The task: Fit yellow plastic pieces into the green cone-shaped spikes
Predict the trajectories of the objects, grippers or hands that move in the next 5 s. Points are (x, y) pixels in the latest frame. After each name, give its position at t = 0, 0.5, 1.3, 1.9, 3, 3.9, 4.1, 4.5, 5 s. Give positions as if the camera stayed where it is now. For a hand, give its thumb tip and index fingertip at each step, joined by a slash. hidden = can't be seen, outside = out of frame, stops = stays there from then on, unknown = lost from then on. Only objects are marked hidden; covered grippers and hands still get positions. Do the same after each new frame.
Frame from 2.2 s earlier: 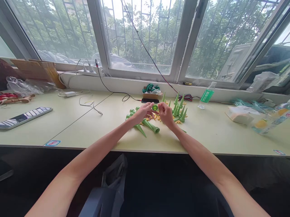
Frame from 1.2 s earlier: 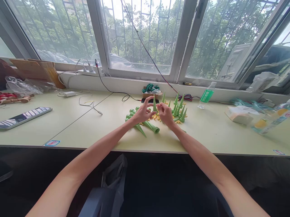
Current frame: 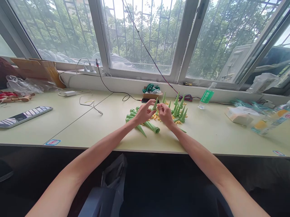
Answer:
green cone-shaped spike: (155, 105) (154, 107) (154, 109) (155, 108) (155, 111) stops
left hand: (157, 111)/(157, 103) (152, 100)/(152, 105) (155, 104)/(153, 109) (158, 109)/(155, 106) (158, 113)/(155, 105) (160, 110)/(157, 109) stops

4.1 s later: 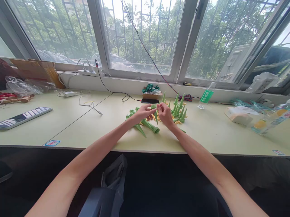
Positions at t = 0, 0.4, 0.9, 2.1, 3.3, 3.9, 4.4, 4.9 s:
green cone-shaped spike: (155, 112) (155, 112) (155, 112) (154, 109) (156, 107) (155, 109) (154, 104) (155, 108)
left hand: (160, 110)/(156, 109) (160, 111)/(156, 109) (159, 112)/(156, 110) (158, 111)/(155, 108) (159, 108)/(154, 110) (155, 103)/(156, 114) (158, 111)/(154, 113) (157, 111)/(157, 110)

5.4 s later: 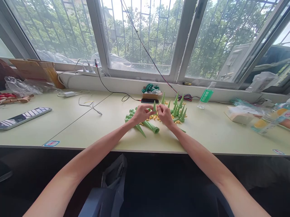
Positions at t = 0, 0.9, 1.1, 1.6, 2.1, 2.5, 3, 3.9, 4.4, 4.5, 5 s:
right hand: (157, 105)/(158, 111) (156, 106)/(159, 112) (155, 107)/(158, 112) (152, 108)/(156, 111) (149, 112)/(155, 115) stops

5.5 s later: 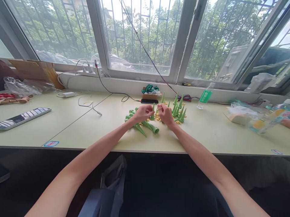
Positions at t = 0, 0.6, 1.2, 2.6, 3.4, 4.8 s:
right hand: (158, 105)/(159, 111) (156, 116)/(154, 118) (157, 118)/(156, 120) (157, 117)/(155, 120) (156, 112)/(154, 115) (156, 109)/(156, 113)

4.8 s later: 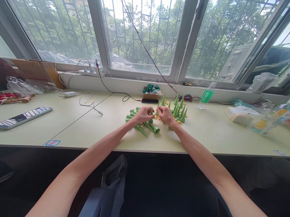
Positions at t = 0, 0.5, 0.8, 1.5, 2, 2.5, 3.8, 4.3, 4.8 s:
green cone-shaped spike: (151, 113) (148, 108) (147, 107) stops
left hand: (154, 115)/(154, 114) (152, 110)/(152, 109) (151, 108)/(151, 108) stops

